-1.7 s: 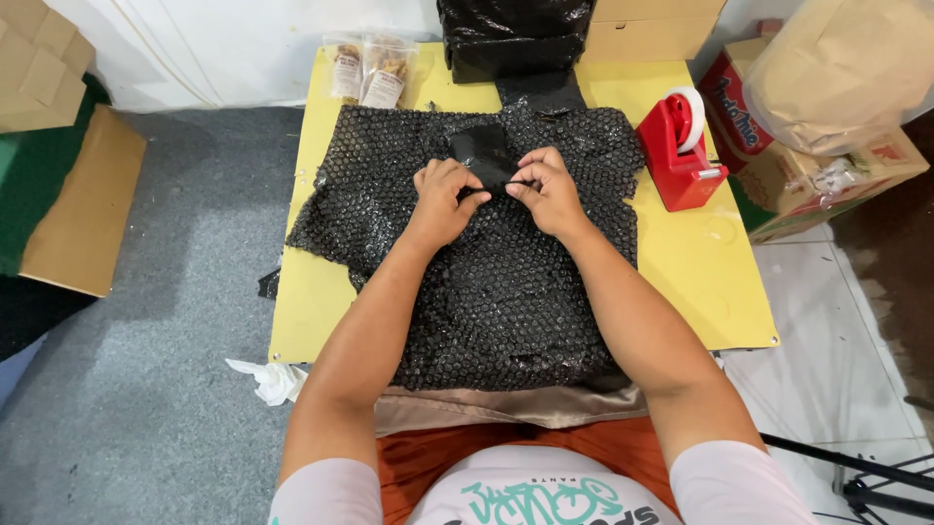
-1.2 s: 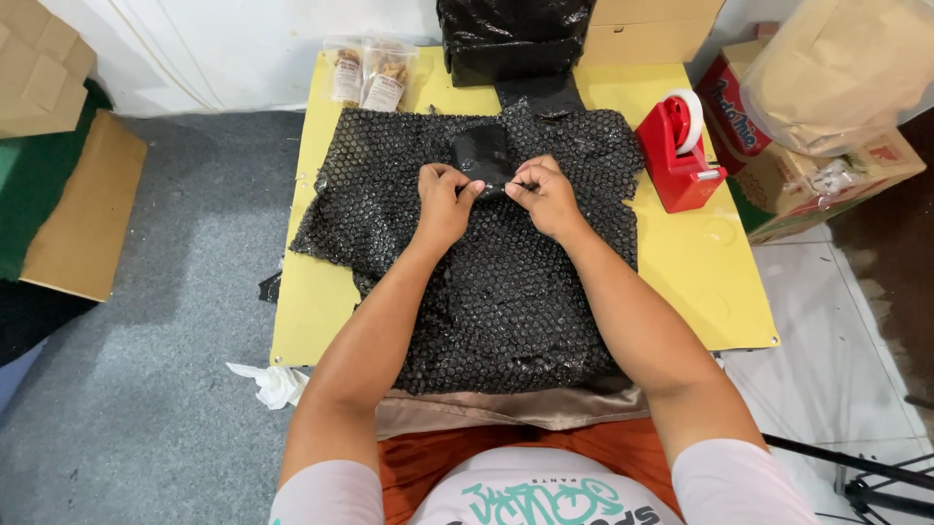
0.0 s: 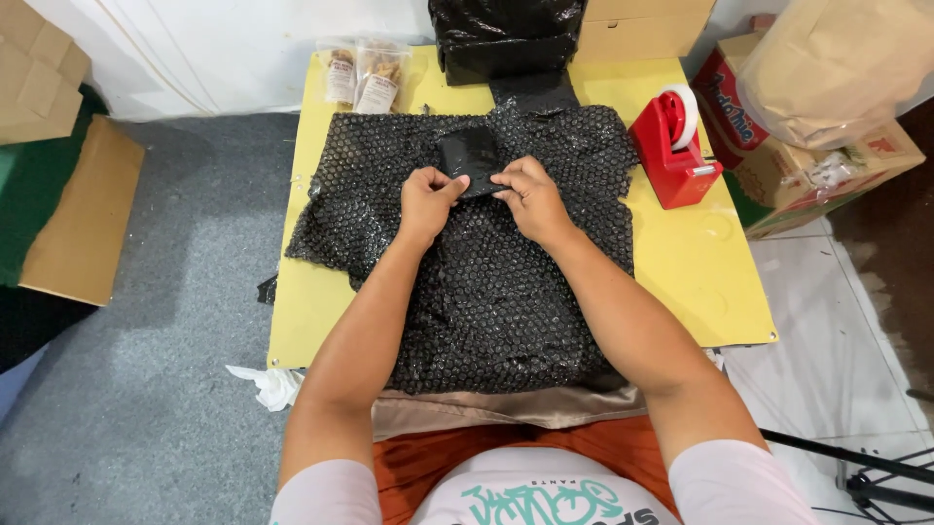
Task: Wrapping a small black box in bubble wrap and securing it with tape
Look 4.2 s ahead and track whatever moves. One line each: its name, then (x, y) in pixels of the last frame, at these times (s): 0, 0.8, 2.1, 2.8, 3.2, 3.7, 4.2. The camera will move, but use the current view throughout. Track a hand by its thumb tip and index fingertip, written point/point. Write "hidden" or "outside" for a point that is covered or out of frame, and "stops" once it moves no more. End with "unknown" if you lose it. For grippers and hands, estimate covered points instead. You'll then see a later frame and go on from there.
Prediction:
strip of clear tape: hidden hidden (697, 160) (708, 165) (701, 181) (691, 185) (508, 190)
left hand: (464, 181)/(455, 190) (483, 189)/(477, 178) (479, 191)/(477, 187) (478, 192)/(476, 189) (477, 191)/(477, 187) (479, 191)/(477, 189) (484, 197)/(480, 192)
right hand: (496, 190)/(491, 179) (501, 185)/(502, 171) (703, 145)/(696, 157) (714, 166)/(715, 171) (707, 180)/(708, 188) (694, 190)/(693, 182) (508, 203)/(519, 147)

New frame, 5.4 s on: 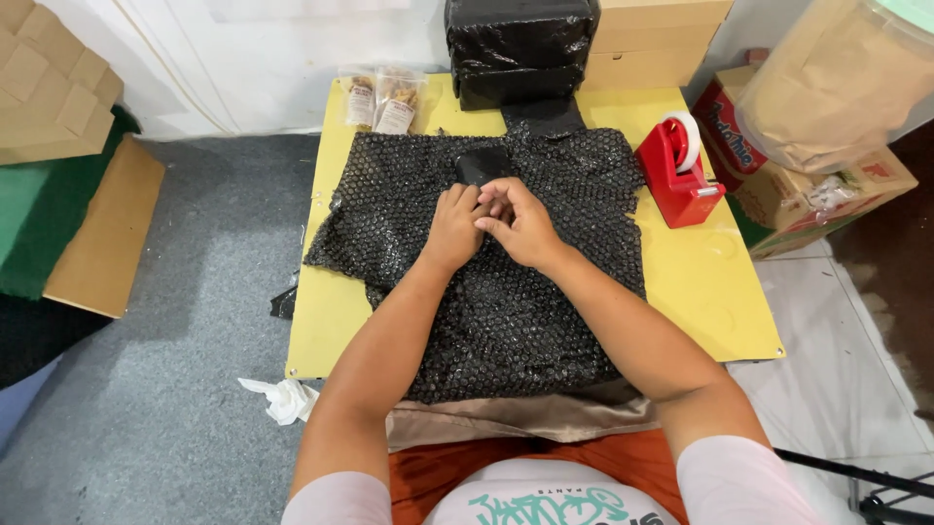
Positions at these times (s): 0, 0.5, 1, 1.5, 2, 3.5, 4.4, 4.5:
strip of clear tape: (483, 210) (485, 211) (486, 210) (483, 212) (486, 209) (497, 202) (520, 191) (519, 190)
right hand: (478, 222)/(485, 191) (485, 215)/(496, 197) (489, 213)/(497, 199) (488, 212)/(488, 207) (490, 213)/(486, 199) (496, 210)/(494, 187) (525, 185)/(527, 174) (520, 187)/(527, 167)

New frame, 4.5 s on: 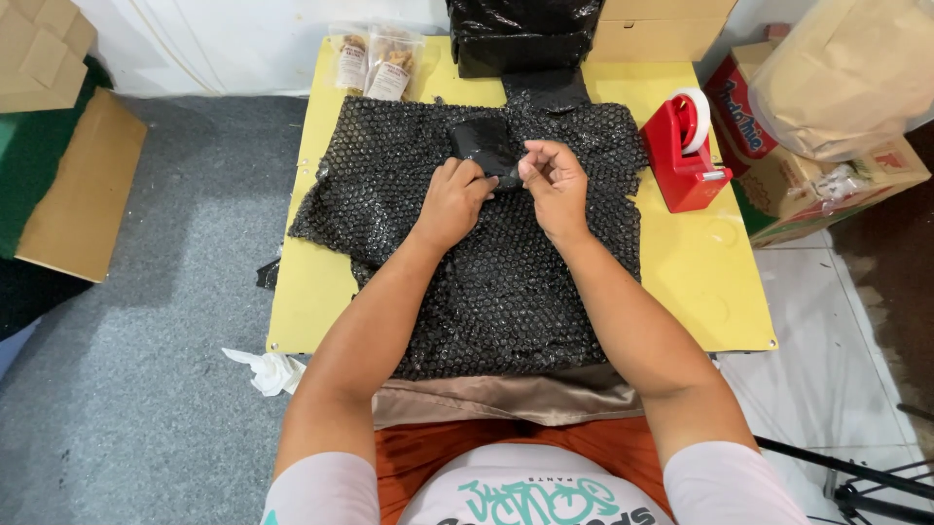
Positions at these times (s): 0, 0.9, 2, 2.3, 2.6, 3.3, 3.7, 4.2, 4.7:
strip of clear tape: (517, 166) (523, 175) (494, 187) (494, 185) (495, 182) (493, 181) (494, 190) (494, 180) (496, 179)
right hand: (518, 163)/(526, 142) (524, 158)/(529, 158) (488, 194)/(504, 163) (489, 195)/(505, 173) (491, 188)/(509, 175) (489, 192)/(492, 192) (503, 193)/(506, 198) (492, 200)/(505, 204) (488, 193)/(509, 175)

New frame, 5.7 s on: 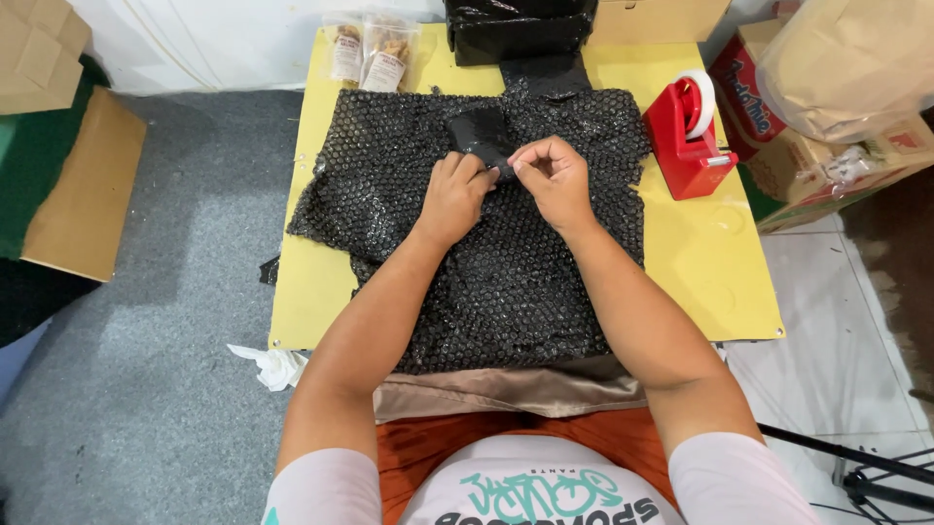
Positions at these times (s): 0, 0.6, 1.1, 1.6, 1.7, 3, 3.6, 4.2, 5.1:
small black wrapped package: (480, 140) (490, 147) (490, 146) (489, 147) (489, 147) (488, 145) (486, 142) (488, 141) (501, 128)
left hand: (497, 180)/(493, 177) (507, 190)/(503, 187) (507, 190)/(505, 188) (507, 190)/(503, 188) (507, 190)/(503, 189) (505, 192)/(500, 189) (502, 190)/(508, 191) (504, 192)/(508, 194) (519, 203)/(512, 170)
right hand: (515, 164)/(520, 163) (527, 178)/(525, 166) (522, 186)/(519, 179) (519, 183)/(520, 177) (520, 184)/(519, 175) (507, 166)/(517, 169) (505, 168)/(515, 170) (507, 177)/(516, 161) (522, 153)/(537, 128)

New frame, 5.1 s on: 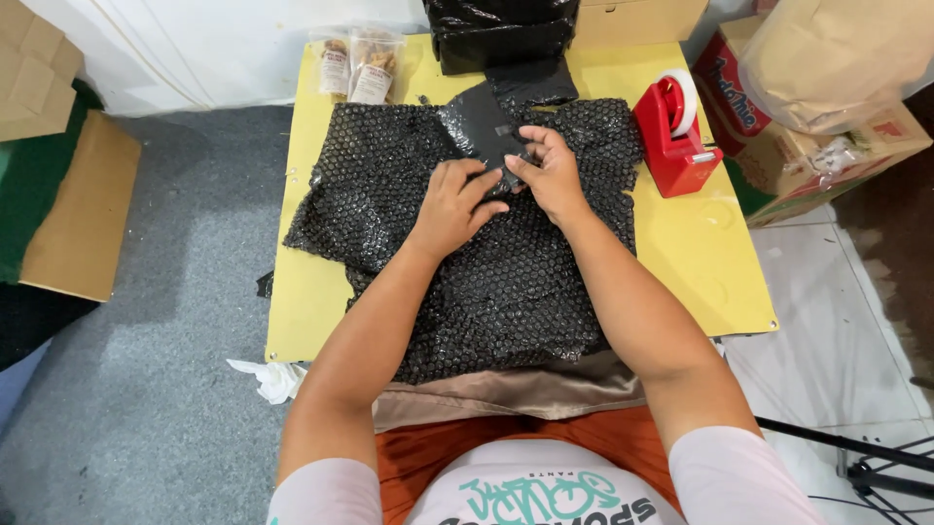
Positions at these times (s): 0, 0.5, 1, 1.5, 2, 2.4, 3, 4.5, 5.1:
small black wrapped package: (486, 134) (469, 147) (464, 145) (468, 157) (474, 163) (480, 169) (476, 156) stops
left hand: (507, 207)/(498, 174) (449, 162)/(432, 136) (448, 159)/(434, 169) (478, 183)/(469, 169) (467, 175)/(449, 146) (474, 178)/(463, 162) (446, 174)/(464, 167) (471, 174)/(465, 178) (463, 171)/(459, 176)
right hand: (508, 158)/(522, 133) (507, 163)/(519, 121) (483, 183)/(494, 139) (497, 175)/(486, 151) (518, 166)/(493, 155) (490, 178)/(491, 165) (505, 173)/(490, 174) (492, 181)/(499, 175) (487, 178)/(490, 169)

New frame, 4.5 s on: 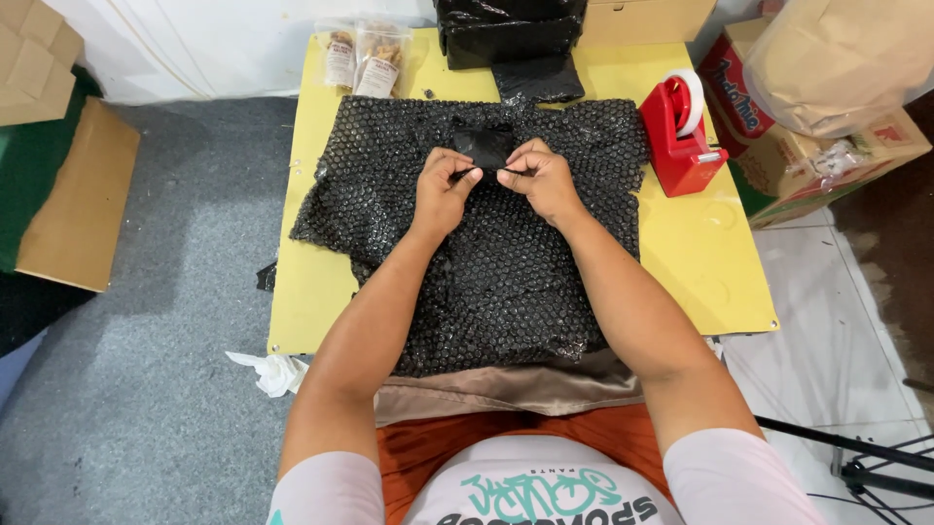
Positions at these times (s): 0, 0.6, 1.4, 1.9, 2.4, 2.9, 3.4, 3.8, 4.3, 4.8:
left hand: (479, 169)/(472, 172) (470, 166)/(465, 171) (464, 164)/(462, 167) (470, 164)/(465, 163) (464, 168)/(460, 170) (461, 166)/(477, 172) (477, 175)/(483, 160) (472, 171)/(482, 158) (478, 175)/(491, 163) (480, 174)/(480, 162)

